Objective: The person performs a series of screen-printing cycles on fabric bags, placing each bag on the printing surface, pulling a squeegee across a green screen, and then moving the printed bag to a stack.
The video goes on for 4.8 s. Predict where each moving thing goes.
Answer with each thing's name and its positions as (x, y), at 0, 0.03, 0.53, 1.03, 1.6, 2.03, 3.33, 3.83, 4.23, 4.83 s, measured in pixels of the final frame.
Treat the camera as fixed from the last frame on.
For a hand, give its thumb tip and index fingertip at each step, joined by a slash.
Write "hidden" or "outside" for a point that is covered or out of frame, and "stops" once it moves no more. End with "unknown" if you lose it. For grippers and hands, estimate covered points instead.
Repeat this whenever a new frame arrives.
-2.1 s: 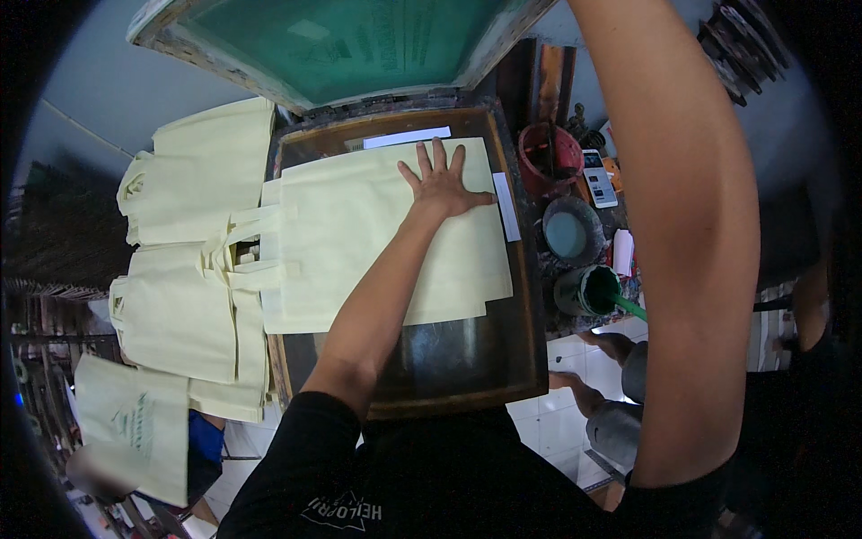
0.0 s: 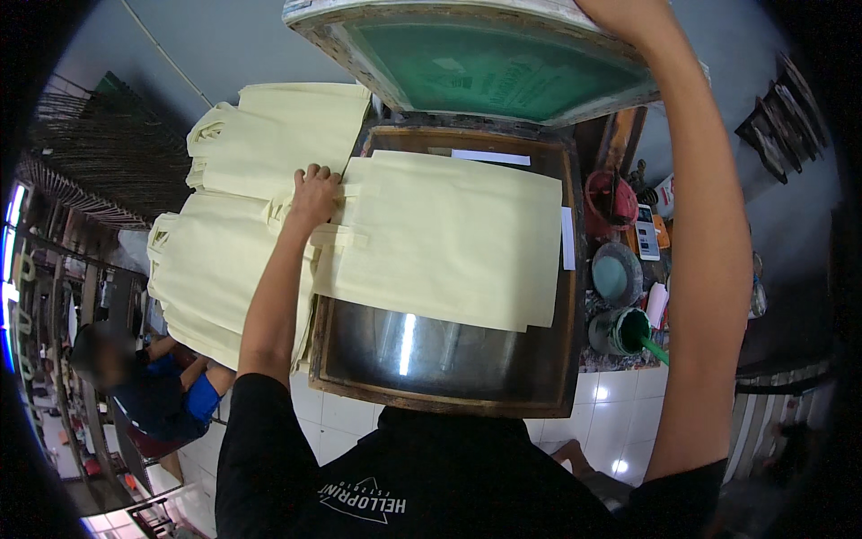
green printing screen in hinged frame: (485, 61) (484, 60) (486, 56) (484, 53) (485, 56) (485, 54) (482, 55) (479, 57) (480, 57) (497, 87)
cream fabric tote bag: (444, 240) (444, 240) (443, 248) (444, 248) (445, 243) (439, 261) (456, 248) (455, 246) (454, 243) (355, 228)
cream fabric tote bag: (327, 256) (327, 256) (327, 256) (327, 256) (327, 256) (448, 171) (349, 220) stops
left hand: (326, 199)/(334, 178) (324, 197)/(332, 177) (317, 213)/(319, 197) (460, 229)/(463, 188) (511, 234)/(507, 192) (506, 228)/(488, 191) (538, 202)/(529, 166) unknown
right hand: outside outside outside outside outside outside outside outside outside (537, 31)/(561, 29)

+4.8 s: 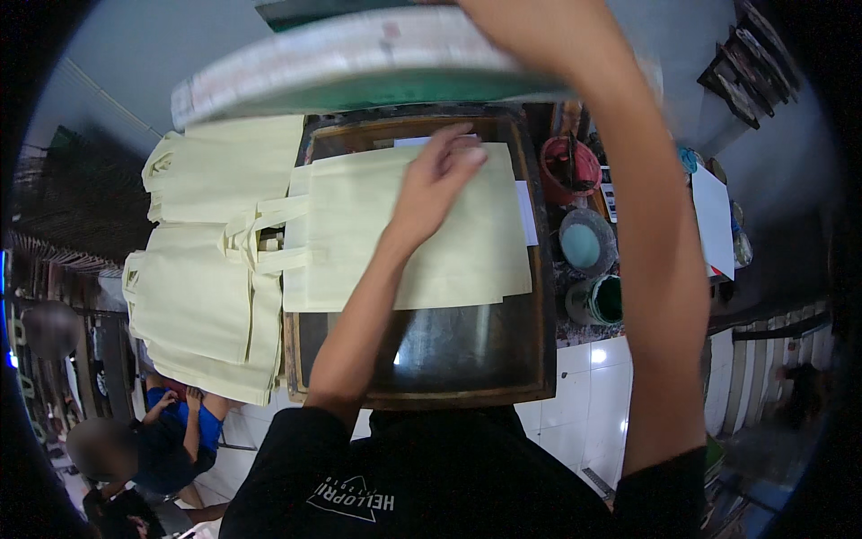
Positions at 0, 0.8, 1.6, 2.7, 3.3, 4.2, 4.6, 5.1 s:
green printing screen in hinged frame: (404, 67) (421, 223) (421, 228) (425, 234) (424, 228) (434, 221) (435, 220) (428, 217)
metal-handled squeegee: (364, 8) (399, 102) (405, 98) (375, 243) (437, 229) (454, 131) (490, 195) (488, 227)
left hand: (486, 162)/(467, 130) (421, 347)/(421, 363) (423, 353)/(421, 359) (418, 350)/(418, 355) (410, 352)/(410, 360) (418, 342)/(419, 346) stops
right hand: outside (407, 109)/(425, 96) (417, 106)/(441, 95) (383, 250)/(385, 218) (456, 220)/(449, 209) (453, 132)/(479, 124) (492, 203)/(519, 204) (482, 214)/(509, 220)

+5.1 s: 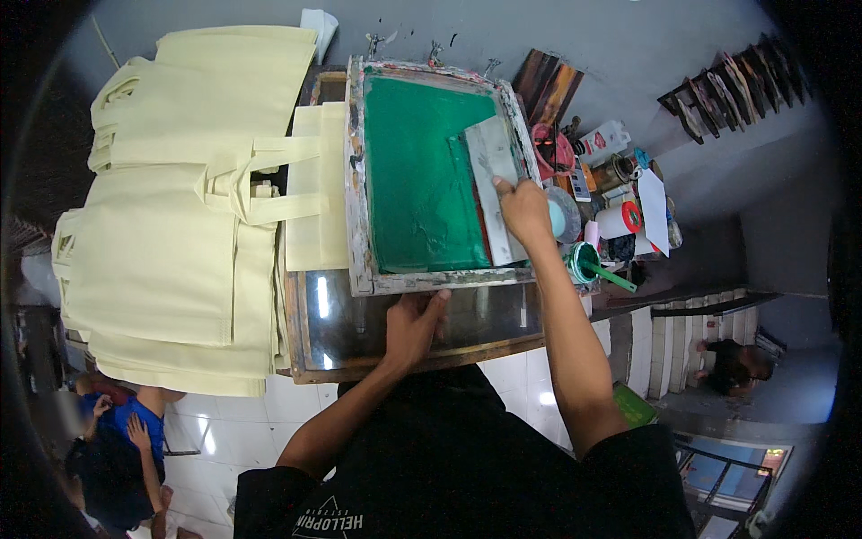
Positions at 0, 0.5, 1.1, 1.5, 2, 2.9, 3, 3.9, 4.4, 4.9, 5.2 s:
green printing screen in hinged frame: (434, 178) (440, 173) (427, 178) (429, 183) (437, 179) (437, 179) (437, 179) (468, 63) (498, 18) (485, 12) (483, 8)
metal-handled squeegee: (498, 191) (455, 198) (453, 219) (428, 83) (427, 88) (440, 207) (444, 251) (563, 22) hidden hidden hidden
cream fabric tote bag: (327, 186) (327, 186) (327, 186) (327, 186) (327, 186) (327, 186) (327, 186) (464, 183) (442, 181) (285, 358) (285, 358)
left hand: (447, 291)/(440, 301) (436, 290)/(433, 303) (426, 307)/(424, 307) (411, 307)/(424, 305) (412, 117)/(410, 100) (402, 212)/(395, 203) (405, 255)/(402, 244) (331, 203)/(300, 167) (231, 192)/(214, 192) (460, 176)/(441, 132) (501, 174)/(481, 132)
right hand: (499, 179)/(515, 188) (465, 202)/(467, 193) (469, 228)/(461, 213) (443, 89)/(442, 84) (439, 99)/(464, 95) (459, 217)/(489, 205) (465, 255)/(492, 241) (611, 47)/(621, 51) outside outside outside

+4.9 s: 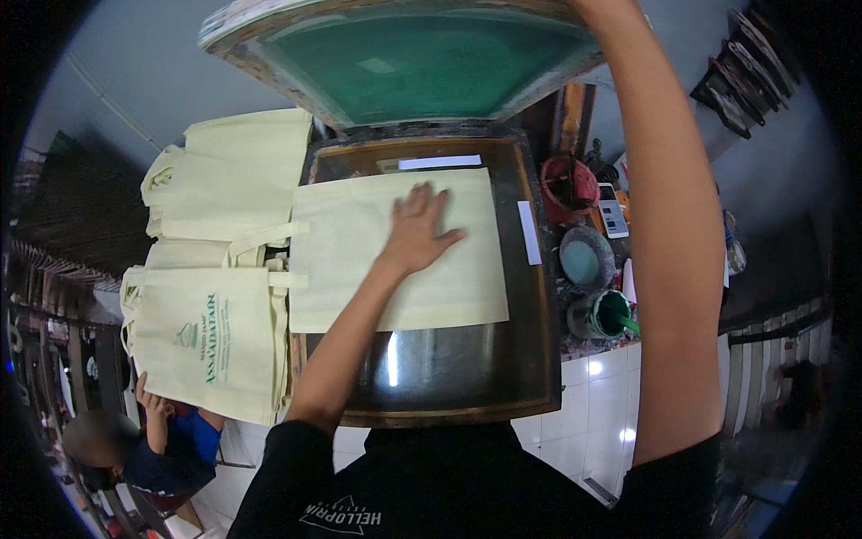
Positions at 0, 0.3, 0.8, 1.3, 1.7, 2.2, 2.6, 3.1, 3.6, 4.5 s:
green printing screen in hinged frame: (411, 65) (408, 61) (404, 65) (421, 106) (431, 239) (431, 240) (433, 243) (427, 242) (427, 242) (424, 233)
metal-handled squeegee: hidden hidden hidden (396, 44) (434, 301) (429, 313) (418, 162) (413, 149) (412, 212) (429, 316)
cream fabric tote bag: (397, 252) (411, 253) (414, 252) (322, 247) stops
left hand: (452, 235)/(432, 191) (508, 223)/(485, 179) (517, 221)/(487, 177) (488, 198)/(469, 166) (420, 358)/(426, 368) (423, 362)/(427, 369) (410, 365)/(422, 366) (389, 196)/(384, 180) (386, 215)/(379, 208) (373, 354)/(291, 309)
right hand: outside outside outside (468, 45)/(504, 39) (455, 302)/(474, 294) (449, 316)/(470, 304) (433, 169)/(450, 152) (419, 162)/(451, 145) (428, 221)/(462, 204) (481, 321)/(480, 303)

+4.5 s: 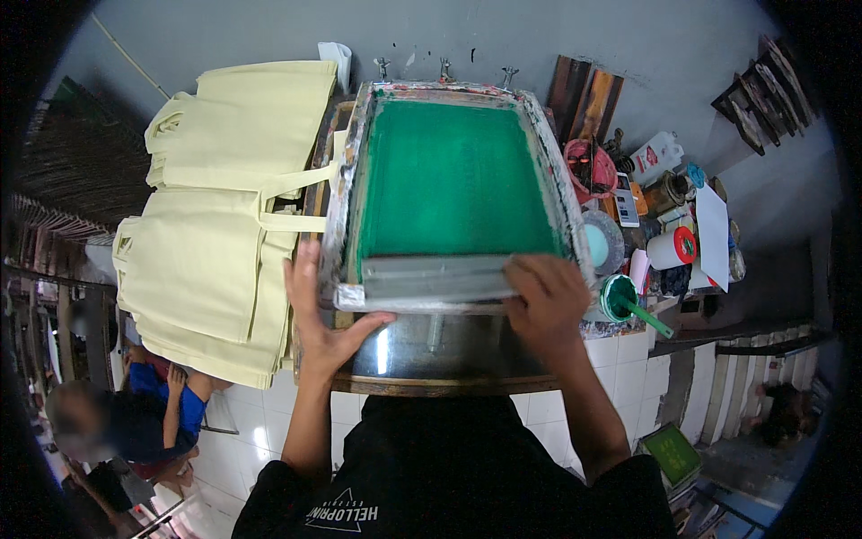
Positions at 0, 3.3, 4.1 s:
green printing screen in hinged frame: (455, 191) (482, 19) (463, 8)
cream fabric tote bag: hidden (294, 224) (414, 219)
small bunch of cream tote bags: hidden (287, 233) (417, 218)
left hand: (389, 313)/(309, 256) (356, 254)/(364, 243) (521, 183)/(514, 151)
right hand: (508, 286)/(511, 267) outside outside

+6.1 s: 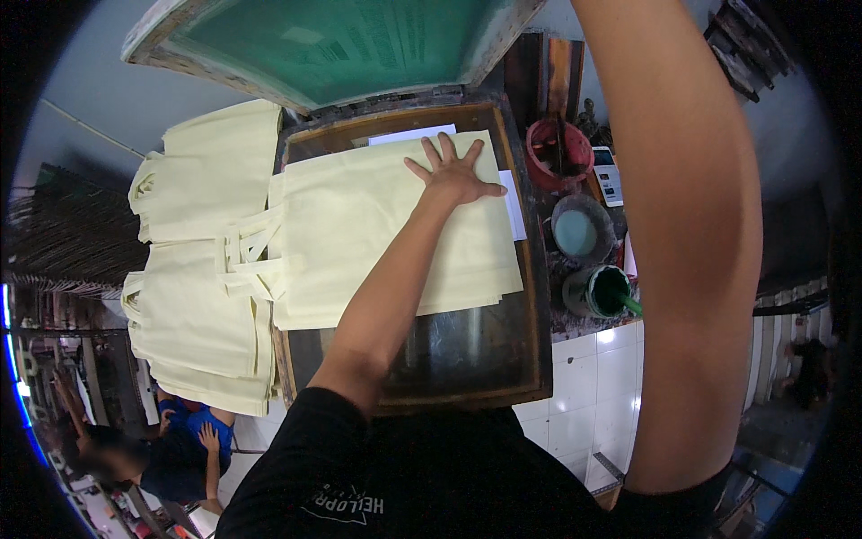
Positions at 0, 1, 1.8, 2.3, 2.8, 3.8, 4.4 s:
green printing screen in hinged frame: (343, 43) (404, 218) (393, 223) (393, 223) (393, 223) (325, 92) (356, 47)
metal-handled squeegee: hidden (400, 305) (394, 118) (385, 165) (393, 282) (303, 35) hidden
cream fabric tote bag: (399, 233) (293, 248) (293, 248) (293, 248) (293, 248) (391, 228) (256, 265)
left hand: (506, 197)/(476, 143) (401, 345)/(410, 358) (367, 238)/(370, 218) (357, 169)/(350, 164) (363, 291)/(356, 281) (310, 264)/(281, 239) (178, 288)/(164, 286)
right hand: outside (422, 308)/(448, 293) (398, 127)/(428, 104) (395, 172)/(432, 149) (414, 289)/(447, 267) outside outside

